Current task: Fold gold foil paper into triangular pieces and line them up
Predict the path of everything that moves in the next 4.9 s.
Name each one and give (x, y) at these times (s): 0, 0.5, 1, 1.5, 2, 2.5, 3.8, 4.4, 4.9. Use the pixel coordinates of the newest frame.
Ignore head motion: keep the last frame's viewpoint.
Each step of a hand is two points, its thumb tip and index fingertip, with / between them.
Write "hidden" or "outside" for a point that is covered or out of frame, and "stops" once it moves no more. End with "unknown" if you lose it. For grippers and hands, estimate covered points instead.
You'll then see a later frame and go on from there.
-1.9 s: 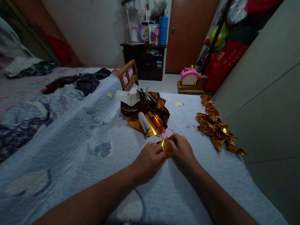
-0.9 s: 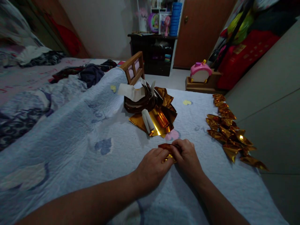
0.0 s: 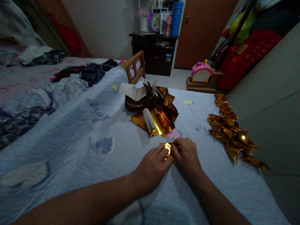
small gold foil sheet: (168, 150) (168, 149) (170, 152) (169, 152) (169, 152) (172, 155) (171, 151) stops
left hand: (173, 163)/(174, 157) (171, 162)/(175, 156) (169, 163)/(175, 157) (167, 167)/(171, 162) (163, 173)/(166, 166) (163, 171)/(166, 168) (172, 161)/(175, 160) (170, 159)/(172, 158) (169, 159)/(171, 160)
right hand: (173, 144)/(172, 147) (174, 144)/(173, 146) (178, 145)/(175, 147) (174, 151)/(172, 153) (167, 158)/(173, 151) (183, 158)/(186, 142) (177, 158)/(174, 159) (174, 155)/(167, 148) (172, 157)/(166, 159)

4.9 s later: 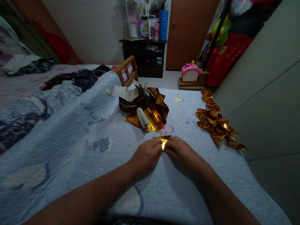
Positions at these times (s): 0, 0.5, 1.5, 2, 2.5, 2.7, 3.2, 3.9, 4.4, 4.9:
left hand: (163, 150)/(164, 151) (160, 148)/(160, 151) (159, 146)/(158, 149) (158, 145)/(157, 148) (158, 145)/(156, 147) (158, 145)/(156, 147) (157, 145)/(155, 147) (160, 148)/(161, 148) (161, 148)/(163, 149) (160, 147)/(160, 147)
right hand: (166, 149)/(161, 151) (166, 147)/(163, 151) (169, 144)/(170, 149) stops

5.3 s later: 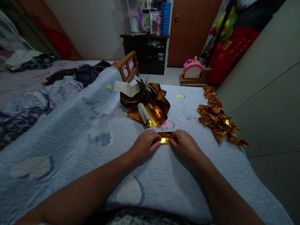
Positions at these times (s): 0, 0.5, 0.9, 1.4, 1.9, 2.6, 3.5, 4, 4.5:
small gold foil sheet: (165, 138) (164, 138) (164, 138) (164, 138) (164, 138) (166, 138) (164, 139) (162, 138) (158, 139)
left hand: (160, 143)/(160, 143) (159, 142)/(157, 143) (158, 141)/(156, 143) (158, 141)/(156, 142) (158, 141)/(156, 143) (161, 142)/(164, 141) (163, 148)/(163, 149) (161, 151)/(164, 150) (161, 152)/(161, 154)
right hand: (171, 139)/(171, 142) (170, 139)/(170, 142) (171, 139)/(171, 142) (171, 139)/(171, 142) (171, 139)/(171, 142) (171, 139)/(171, 142) (172, 138)/(171, 141) (165, 139)/(170, 138) (163, 140)/(162, 143)

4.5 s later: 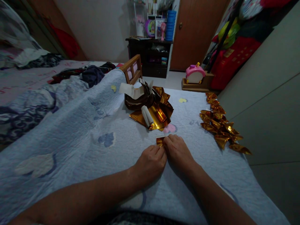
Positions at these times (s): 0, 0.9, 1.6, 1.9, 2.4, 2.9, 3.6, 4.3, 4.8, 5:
small gold foil sheet: (161, 142) (162, 144) (166, 143) (166, 143) (168, 143) (166, 142) (164, 140) (164, 136) (166, 133) (167, 133)
left hand: (164, 155)/(164, 158) (160, 155)/(161, 159) (159, 155)/(160, 160) (161, 152)/(161, 157) (164, 151)/(164, 152) (166, 149)/(167, 146) (163, 145)/(166, 145) (161, 142)/(165, 133) (163, 145)/(165, 130) (164, 146)/(166, 131)
right hand: (165, 144)/(164, 146) (165, 144)/(161, 134) (176, 144)/(169, 129) (179, 142)/(170, 129) (178, 141)/(173, 141) (169, 147)/(167, 147) (168, 145)/(165, 146) (174, 141)/(171, 143) stops

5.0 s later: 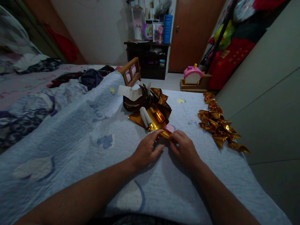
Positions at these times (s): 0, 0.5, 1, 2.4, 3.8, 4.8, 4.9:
small gold foil sheet: (165, 134) (164, 134) (164, 135) (164, 136) (164, 140) stops
left hand: (162, 146)/(165, 132) (163, 143)/(165, 134) (162, 144)/(168, 140) (165, 144)/(167, 143) (165, 147)/(167, 141) (164, 146)/(166, 145) (164, 146)/(166, 145)
right hand: (172, 141)/(169, 143) (167, 144)/(165, 146) (165, 145)/(160, 143) (169, 141)/(168, 142) (168, 143)/(166, 145) stops

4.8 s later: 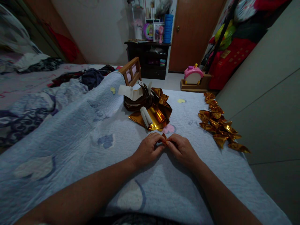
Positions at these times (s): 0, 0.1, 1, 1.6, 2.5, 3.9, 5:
small gold foil sheet: (165, 139) (165, 139) (164, 142) (164, 133) (164, 129) (169, 130) (167, 136)
left hand: (165, 146)/(166, 144) (165, 146)/(166, 145) (159, 140)/(163, 139) (158, 136)/(160, 136) (155, 136)/(158, 130) (161, 145)/(167, 144) (159, 139)/(163, 138)
right hand: (167, 142)/(166, 146) (168, 142)/(166, 147) (170, 141)/(168, 143) (175, 138)/(172, 136) (176, 136)/(171, 130) (177, 137)/(173, 126) (177, 135)/(172, 130)

